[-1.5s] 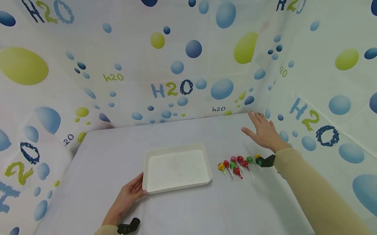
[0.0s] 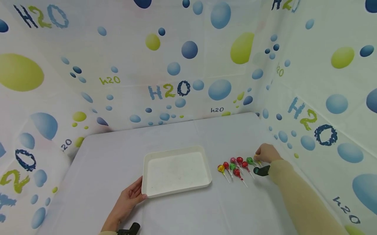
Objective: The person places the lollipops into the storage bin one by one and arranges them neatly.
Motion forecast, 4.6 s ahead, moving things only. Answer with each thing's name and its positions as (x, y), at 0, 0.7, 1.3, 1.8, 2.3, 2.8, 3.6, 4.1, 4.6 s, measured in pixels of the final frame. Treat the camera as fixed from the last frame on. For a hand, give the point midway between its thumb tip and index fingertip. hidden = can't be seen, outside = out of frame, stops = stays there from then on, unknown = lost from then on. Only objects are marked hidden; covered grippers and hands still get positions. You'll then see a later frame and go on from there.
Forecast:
yellow lollipop: (258, 161) (243, 147) (210, 148) (184, 158) (162, 166) (152, 165) stops
right hand: (252, 158) (237, 144) (206, 146) (178, 157) (156, 163) (146, 163) (144, 162) (163, 153) (223, 147)

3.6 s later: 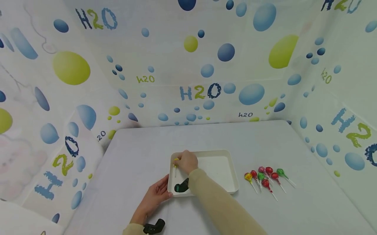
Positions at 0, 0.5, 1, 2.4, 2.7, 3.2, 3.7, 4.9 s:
green lollipop: (280, 172) (280, 172) hidden (282, 171) (284, 165) (246, 150) (201, 155) (183, 161)
right hand: (171, 161) (190, 154) (252, 155) (275, 169) (279, 162) (242, 148) (198, 153) (177, 159)

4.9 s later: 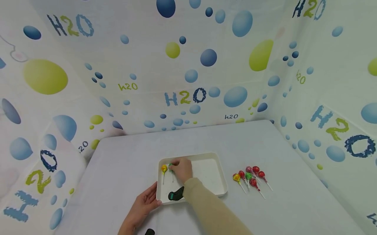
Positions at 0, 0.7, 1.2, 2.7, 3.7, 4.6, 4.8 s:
red lollipop: hidden hidden hidden (261, 174) (261, 166) (195, 161) (185, 165)
right hand: (165, 165) (165, 165) (169, 162) (256, 170) (256, 164) (190, 160) (181, 164)

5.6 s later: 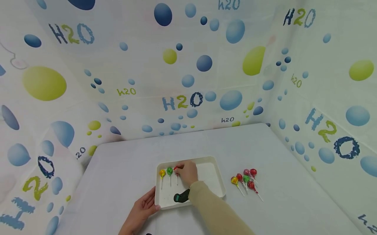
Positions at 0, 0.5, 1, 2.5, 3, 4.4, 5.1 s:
red lollipop: (253, 172) (253, 172) (253, 172) (253, 172) (253, 173) (241, 157) (188, 166)
right hand: (171, 169) (171, 168) (172, 167) (248, 159) (248, 170) (236, 155) (183, 164)

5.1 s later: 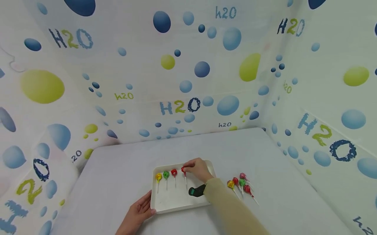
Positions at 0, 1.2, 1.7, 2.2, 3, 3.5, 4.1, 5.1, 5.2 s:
pink lollipop: (243, 176) (243, 176) (243, 176) (243, 176) (243, 176) (245, 176) (245, 176) (226, 164) (219, 164)
right hand: (178, 168) (177, 172) (176, 172) (184, 167) (237, 165) (239, 174) (238, 175) (220, 162) (214, 162)

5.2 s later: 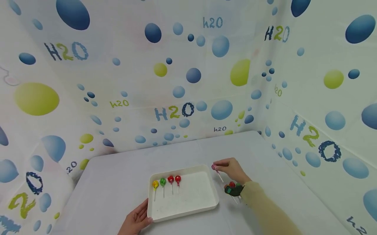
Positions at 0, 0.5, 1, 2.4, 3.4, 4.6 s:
pink lollipop: (214, 167) (189, 173) (186, 177) (185, 174) stops
right hand: (209, 166) (183, 173) (179, 176) (179, 174) (180, 172) (181, 171)

